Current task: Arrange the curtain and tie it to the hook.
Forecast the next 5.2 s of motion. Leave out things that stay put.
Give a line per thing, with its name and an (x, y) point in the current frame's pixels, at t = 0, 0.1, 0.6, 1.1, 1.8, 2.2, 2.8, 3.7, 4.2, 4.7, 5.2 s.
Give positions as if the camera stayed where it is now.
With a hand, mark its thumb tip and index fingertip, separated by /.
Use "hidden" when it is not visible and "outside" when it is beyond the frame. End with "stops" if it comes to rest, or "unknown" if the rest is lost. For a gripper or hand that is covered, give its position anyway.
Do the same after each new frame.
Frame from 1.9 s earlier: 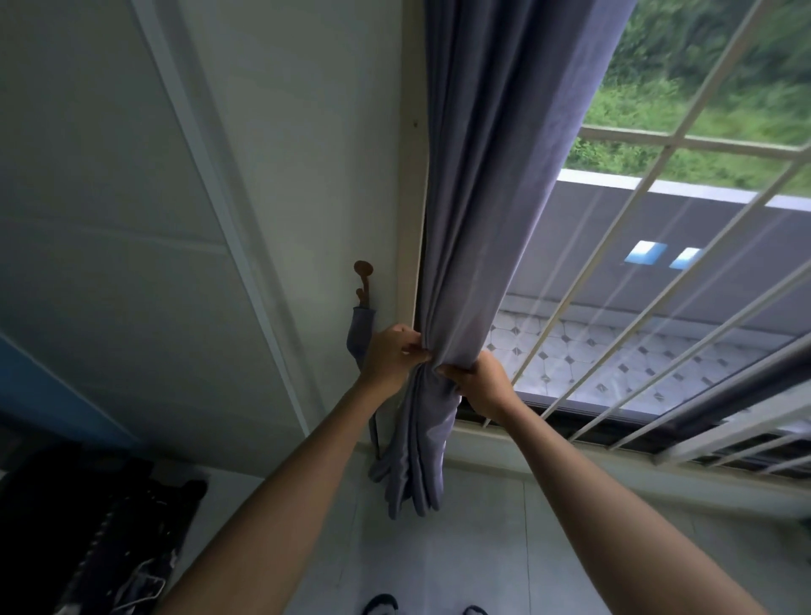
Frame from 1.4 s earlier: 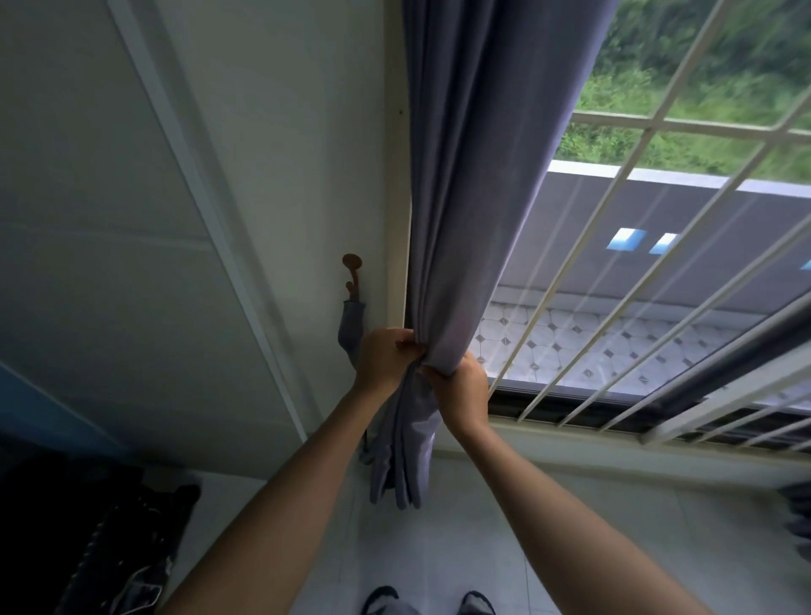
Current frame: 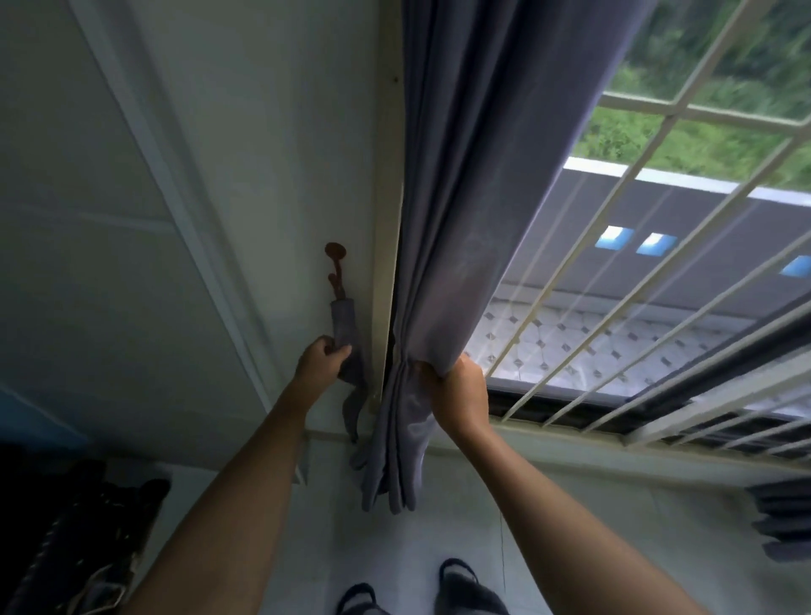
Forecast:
purple curtain: (466, 216) (464, 204) (409, 211) (418, 198) (420, 206) (430, 193) (439, 199) (439, 186) (444, 173) (432, 206) (429, 207)
purple fabric tieback strap: (351, 361) (349, 365) (366, 430) (421, 420) (421, 407) (409, 401) (415, 398) (396, 340) (377, 319) (371, 322) (369, 325)
left hand: (348, 348)/(342, 353) (343, 358)/(340, 363) (364, 422)/(373, 425) (427, 429)/(433, 425) (403, 406)/(405, 410) (381, 388)/(390, 378) (430, 384)/(407, 375) (419, 359)/(412, 371) (417, 363)/(408, 368) (418, 361)/(399, 370) (412, 364)/(395, 366)
right hand: (424, 358)/(435, 374) (423, 354)/(436, 374) (414, 360)/(430, 377) (409, 373)/(425, 380) (421, 386)/(424, 377) (417, 379)/(429, 374) (422, 378)/(433, 373) (434, 360)/(429, 353) (444, 339)/(454, 332) (421, 371)/(421, 351) (407, 388)/(396, 367)

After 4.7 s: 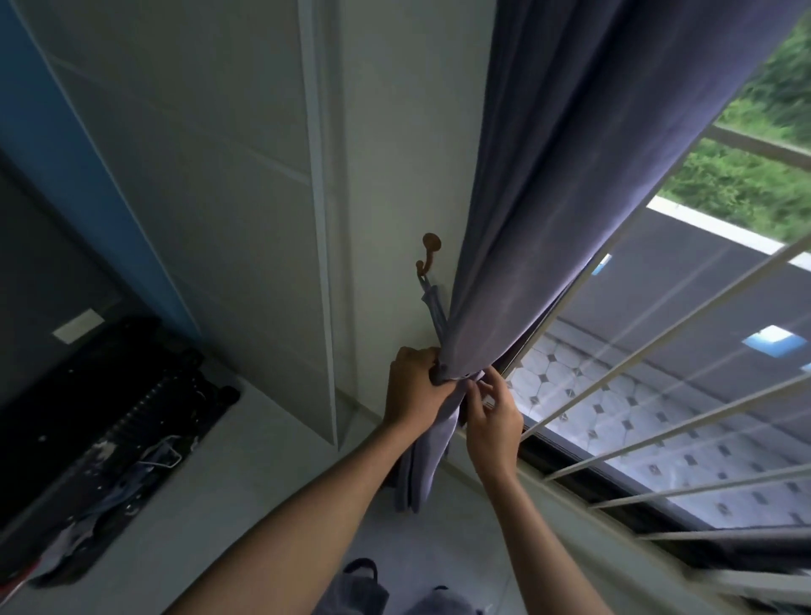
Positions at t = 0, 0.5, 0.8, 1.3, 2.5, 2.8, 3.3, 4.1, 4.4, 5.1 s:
purple curtain: (539, 228) (536, 228) (560, 221) (571, 224) (547, 238) (545, 235) (528, 245) (537, 242) (533, 238) (547, 236)
purple fabric tieback strap: (438, 317) (436, 319) (441, 315) (438, 316) (432, 316) (431, 320) (442, 384) (440, 385) (436, 383) (425, 373)
left hand: (469, 370)/(448, 371) (463, 371)/(447, 367) (451, 353)/(458, 331) (441, 340)/(451, 349) (453, 357)/(454, 363) (446, 351)/(441, 361) (429, 360)/(430, 374) (444, 361)/(433, 354) (431, 365)/(425, 347) (403, 358)/(391, 364)
right hand: (470, 382)/(478, 364) (451, 392)/(448, 369) (453, 400)/(460, 362) (458, 397)/(461, 361) (455, 375)/(464, 375) (446, 392)/(468, 374) (466, 406)/(460, 395) (448, 405)/(452, 403) (448, 402)/(450, 399) (442, 402)/(448, 405)

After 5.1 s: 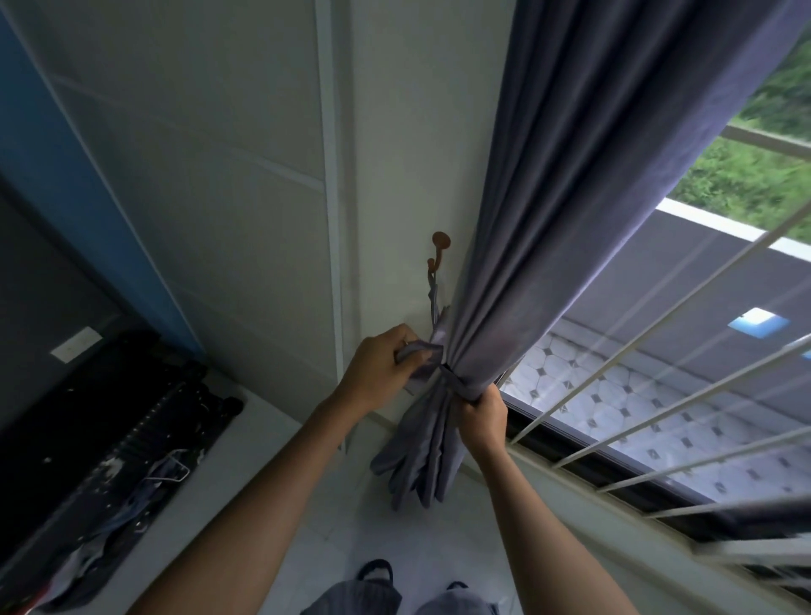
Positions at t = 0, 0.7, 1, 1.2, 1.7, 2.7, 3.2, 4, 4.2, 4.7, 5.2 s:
purple curtain: (551, 228) (575, 230) (570, 241) (571, 245) (564, 240) (549, 241) (561, 240) (564, 241) (566, 239) (547, 242) (547, 241)
purple fabric tieback strap: (444, 365) (434, 363) (439, 384) (445, 397) (452, 379) (461, 377) (472, 383) (485, 378) (481, 379) (468, 375) (471, 370)
left hand: (424, 351)/(413, 357) (423, 378)/(431, 392) (443, 373)/(462, 382) (452, 399)/(464, 405) (460, 398)/(464, 393) (442, 351)/(459, 348) (462, 361)/(463, 338) (494, 371)/(475, 344) (481, 376)/(470, 342) (482, 380)/(465, 335) (492, 392)/(469, 340)
right hand: (459, 393)/(466, 395) (469, 390)/(478, 396) (462, 400)/(474, 398) (463, 411)/(472, 405) (486, 390)/(491, 406) (474, 378)/(480, 390) (503, 405)/(501, 396) (514, 400)/(504, 385) (523, 393)/(517, 387) (504, 369)/(526, 370) (484, 388)/(488, 342)

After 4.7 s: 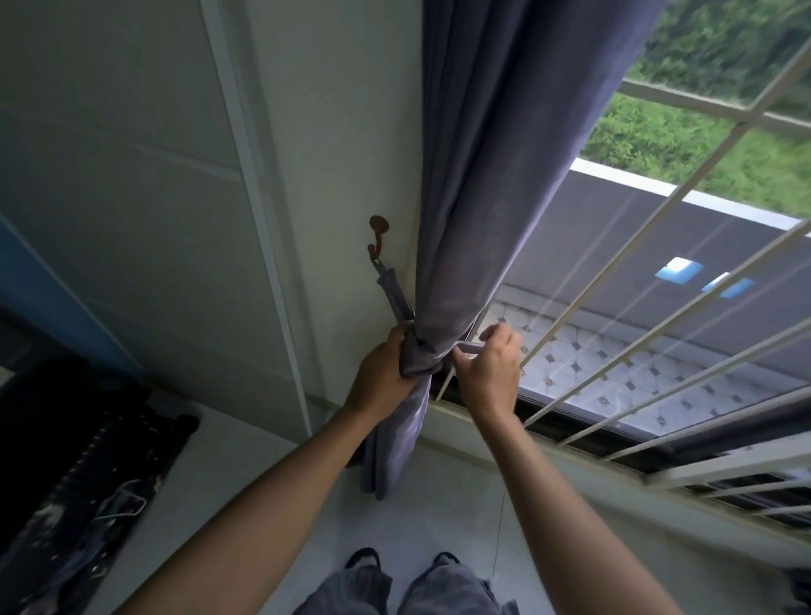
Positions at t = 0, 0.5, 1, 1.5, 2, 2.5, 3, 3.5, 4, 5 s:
purple curtain: (482, 216) (481, 214) (476, 210) (483, 202) (482, 207) (502, 185) (510, 174) (507, 175) (488, 180) (505, 181)
purple fabric tieback strap: (421, 359) (453, 357) (465, 344) (453, 335) (456, 338) (415, 309) (407, 283) (407, 276) (409, 285) (406, 305)
left hand: (435, 362)/(413, 320) (445, 373)/(418, 323) (395, 357)/(423, 327) (419, 314)/(429, 315) (424, 313)/(421, 316) (385, 260)/(397, 277) (371, 249)/(379, 253) (368, 243)/(369, 243) (368, 231)/(366, 243) (381, 251)/(373, 273)
right hand: (456, 347)/(477, 346) (437, 370)/(437, 323) (417, 360)/(431, 339) (435, 355)/(437, 346) (419, 357)/(442, 338) (428, 363)/(435, 355) (424, 365)/(432, 350) (423, 360)/(430, 350) (419, 360)/(426, 354) (423, 367)/(431, 354)

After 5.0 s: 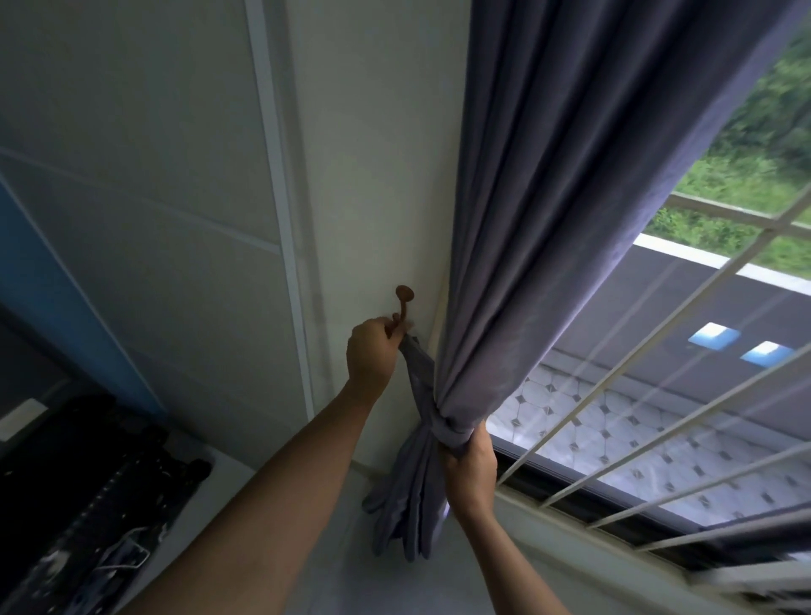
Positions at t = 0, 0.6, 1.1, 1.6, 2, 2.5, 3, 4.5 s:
purple curtain: (530, 260) (521, 275) (525, 293) (520, 297) (517, 294) (520, 282) (529, 256) (527, 230)
purple fabric tieback strap: (433, 413) (462, 393) stops
left hand: (406, 321)/(398, 341) (431, 425)/(428, 409) (443, 442)/(426, 440) (442, 436)/(424, 439) (444, 439)/(428, 425) (440, 415)/(430, 405) (471, 392)/(457, 402) (474, 404)/(460, 395)
right hand: (443, 440)/(452, 429) (451, 436)/(461, 451) (474, 455)/(480, 474) (475, 462)/(478, 470) (467, 445)/(471, 432) (485, 438)/(493, 425) (503, 421)/(503, 422) (519, 440)/(520, 447)

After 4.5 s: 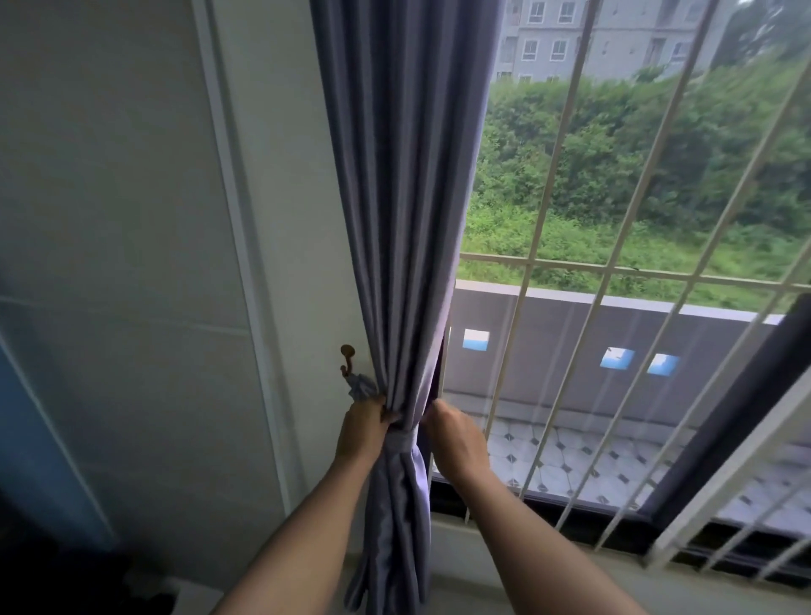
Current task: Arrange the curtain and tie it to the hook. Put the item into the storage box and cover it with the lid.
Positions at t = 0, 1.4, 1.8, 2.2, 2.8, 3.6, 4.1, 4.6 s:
left hand: (401, 406)/(393, 405) (419, 487)/(414, 488) (699, 421)/(697, 413) outside outside outside outside outside
right hand: (434, 422)/(436, 426) (435, 468)/(445, 479) (792, 474)/(796, 481) outside outside outside outside outside

